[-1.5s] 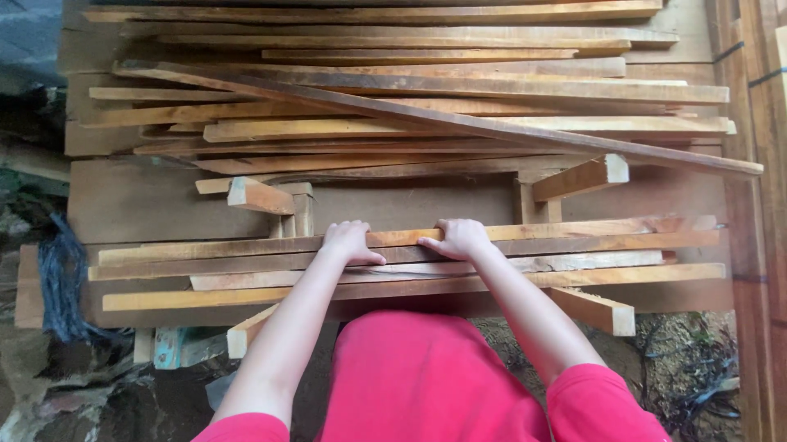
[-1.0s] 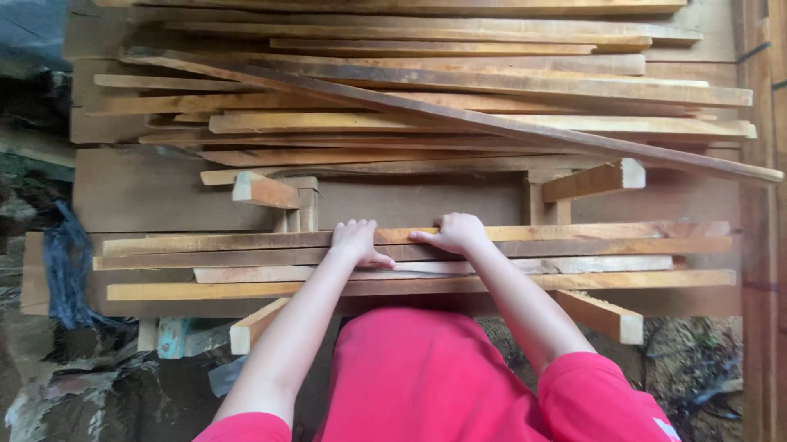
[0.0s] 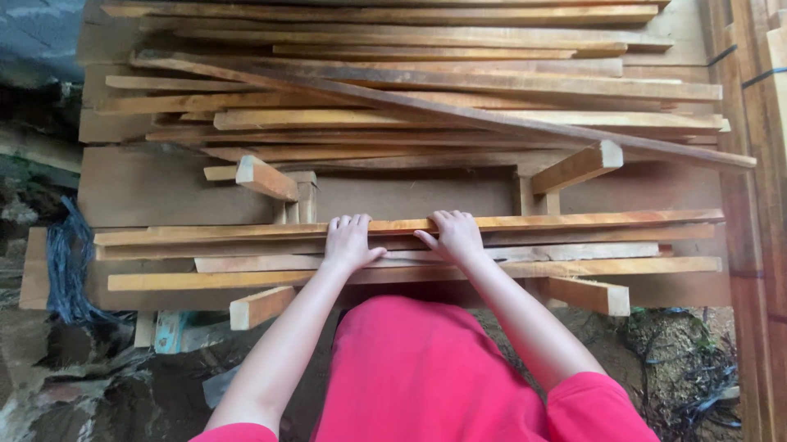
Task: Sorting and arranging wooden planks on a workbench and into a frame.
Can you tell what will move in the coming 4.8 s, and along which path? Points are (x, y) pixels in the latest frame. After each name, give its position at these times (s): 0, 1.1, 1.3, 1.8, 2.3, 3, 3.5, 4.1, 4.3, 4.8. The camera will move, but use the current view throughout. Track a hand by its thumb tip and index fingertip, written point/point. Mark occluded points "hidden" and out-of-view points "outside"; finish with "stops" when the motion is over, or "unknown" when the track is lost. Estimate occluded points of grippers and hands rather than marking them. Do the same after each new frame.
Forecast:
long orange-yellow plank with a white patch: (406, 226) (408, 265) stops
left hand: (381, 254)/(367, 223) (370, 277)/(368, 256) (366, 278)/(367, 256) (371, 281)/(366, 259) (376, 283)/(372, 267) (380, 285)/(383, 261) (391, 274)/(379, 262) (382, 249)/(373, 229) (382, 249)/(373, 230) (388, 255)/(377, 237)
right hand: (420, 234)/(430, 219) (424, 276)/(423, 257) (424, 276)/(421, 254) (426, 282)/(422, 258) (422, 281)/(427, 267) (418, 283)/(414, 262) (406, 273)/(413, 260) (420, 238)/(426, 226) (417, 241)/(425, 227) (414, 251)/(431, 235)

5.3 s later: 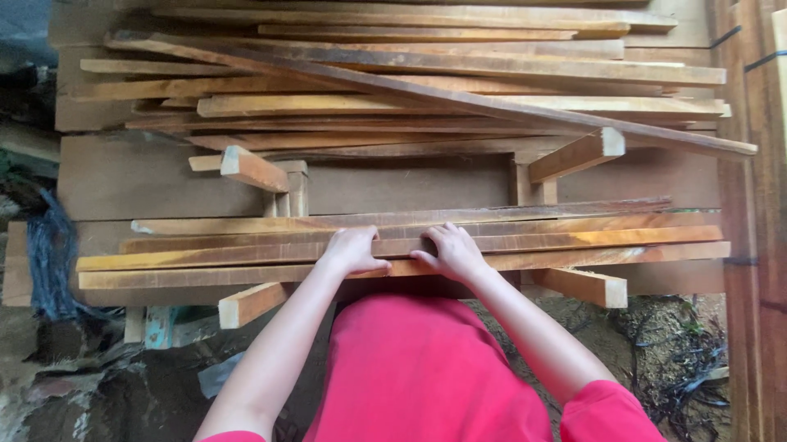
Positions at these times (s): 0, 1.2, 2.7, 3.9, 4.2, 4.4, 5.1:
shorter plank with bark edge and whitish tip: (401, 219) (401, 219) (409, 217) (408, 228) stops
left hand: (387, 266)/(373, 244) (385, 268)/(380, 242) (386, 278)/(380, 238) (387, 279)/(383, 232) (388, 281)/(385, 230) (387, 284)/(383, 232) (385, 282)/(388, 226)
right hand: (416, 254)/(423, 237) (409, 255)/(409, 240) (416, 213)/(424, 200) (412, 237)/(420, 224) (413, 240)/(414, 220) (412, 230)/(418, 221) (398, 226)/(428, 238)

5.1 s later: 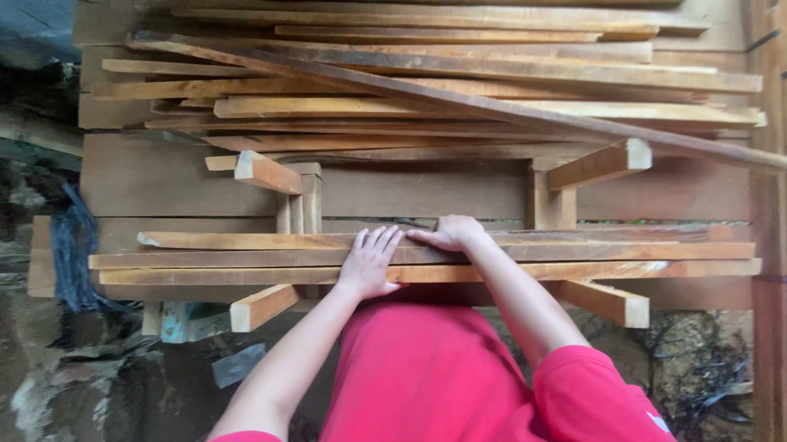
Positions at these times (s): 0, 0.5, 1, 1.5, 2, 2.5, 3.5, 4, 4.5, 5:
long reddish-brown plank with a pointed end: (453, 99) (453, 99) (451, 92) (444, 74) (421, 75) (413, 70) stops
long pale tan plank: hidden hidden (427, 1) (427, 1) (427, 1) (420, 16) (441, 11) (445, 83) (431, 186) (443, 188)
left hand: (395, 287)/(399, 231) (398, 287)/(402, 230) (421, 258)/(406, 227) (417, 94)/(401, 63) (400, 100)/(389, 90) (378, 37)/(369, 27) (373, 40)/outside (369, 116)/(367, 93) (381, 206)/(364, 180) (387, 203)/(387, 190)
right hand: (410, 234)/(439, 244) (408, 239)/(441, 244) (481, 113)/(496, 94) (467, 88)/(470, 68) (461, 89)/(462, 76) (472, 24)/(485, 10) (499, 45)/(506, 13) (527, 105)/(538, 67) (521, 198)/(533, 166) (492, 201)/(503, 188)

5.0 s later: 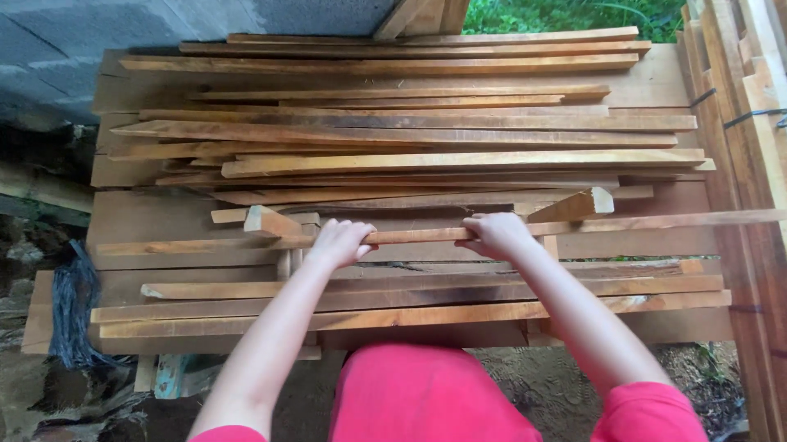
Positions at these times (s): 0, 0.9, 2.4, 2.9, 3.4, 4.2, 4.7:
long pale tan plank: (418, 236) (410, 262) (416, 272) (415, 280) stops
left hand: (370, 249)/(369, 238) (384, 255)/(374, 270) (391, 279)/(377, 261) (393, 286)/(378, 270) (396, 285)/(374, 273) (402, 289)/(376, 278) (406, 292)/(378, 277)
right hand: (461, 246)/(471, 234) (430, 254)/(447, 268) (435, 279)/(441, 262) (434, 286)/(440, 268) (434, 284)/(440, 268) (425, 287)/(433, 265) (420, 282)/(427, 268)

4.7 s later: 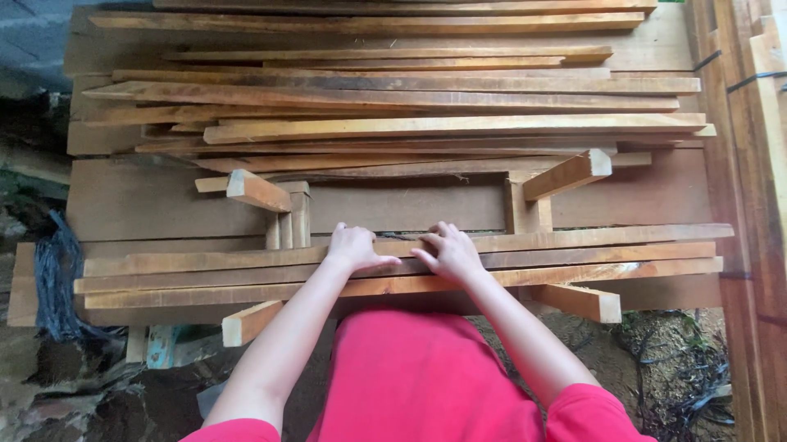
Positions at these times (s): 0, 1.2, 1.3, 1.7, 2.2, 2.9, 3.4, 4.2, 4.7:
right hand: (416, 254)/(423, 240) (412, 255)/(426, 239) (411, 254)/(427, 238) (410, 253)/(425, 238) (410, 254)/(424, 238) (414, 256)/(427, 240) (413, 258)/(428, 242) (415, 261)/(430, 244) (399, 253)/(432, 255)

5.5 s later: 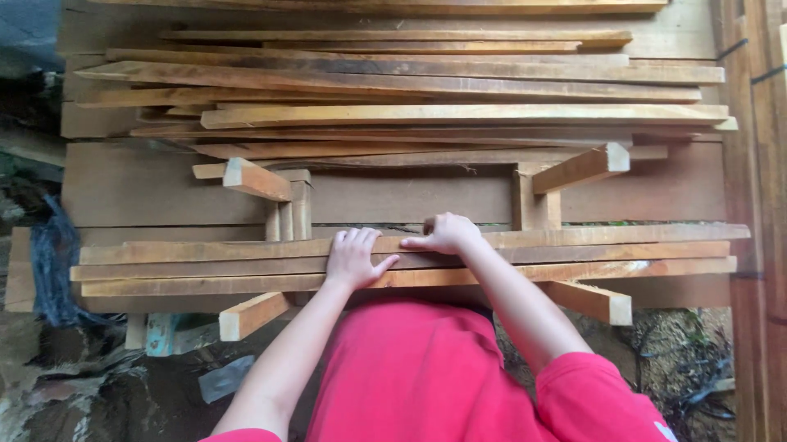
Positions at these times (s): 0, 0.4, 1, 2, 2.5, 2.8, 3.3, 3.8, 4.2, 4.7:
long orange-yellow plank with a white patch: (409, 277) (409, 277) (409, 275) (410, 269) (414, 238) stops
long brown plank with an orange end: (402, 262) (402, 262) (403, 258) (401, 253) (406, 224) stops
long pale tan plank: (413, 244) (410, 244) (412, 240) (410, 237) (414, 212) (414, 209) (421, 205) (415, 206) stops
left hand: (395, 259)/(380, 235) (395, 269)/(385, 234) (374, 284)/(384, 240) (381, 252)/(392, 268) (382, 221)/(391, 241) (386, 214)/(390, 242) (410, 257)/(401, 193) (405, 255)/(397, 194) stops
right hand: (404, 248)/(427, 240) (411, 252)/(423, 234) (413, 272)/(420, 226) (405, 249)/(431, 238) (406, 217)/(435, 209) (409, 215)/(430, 192) (438, 254)/(461, 197) stops

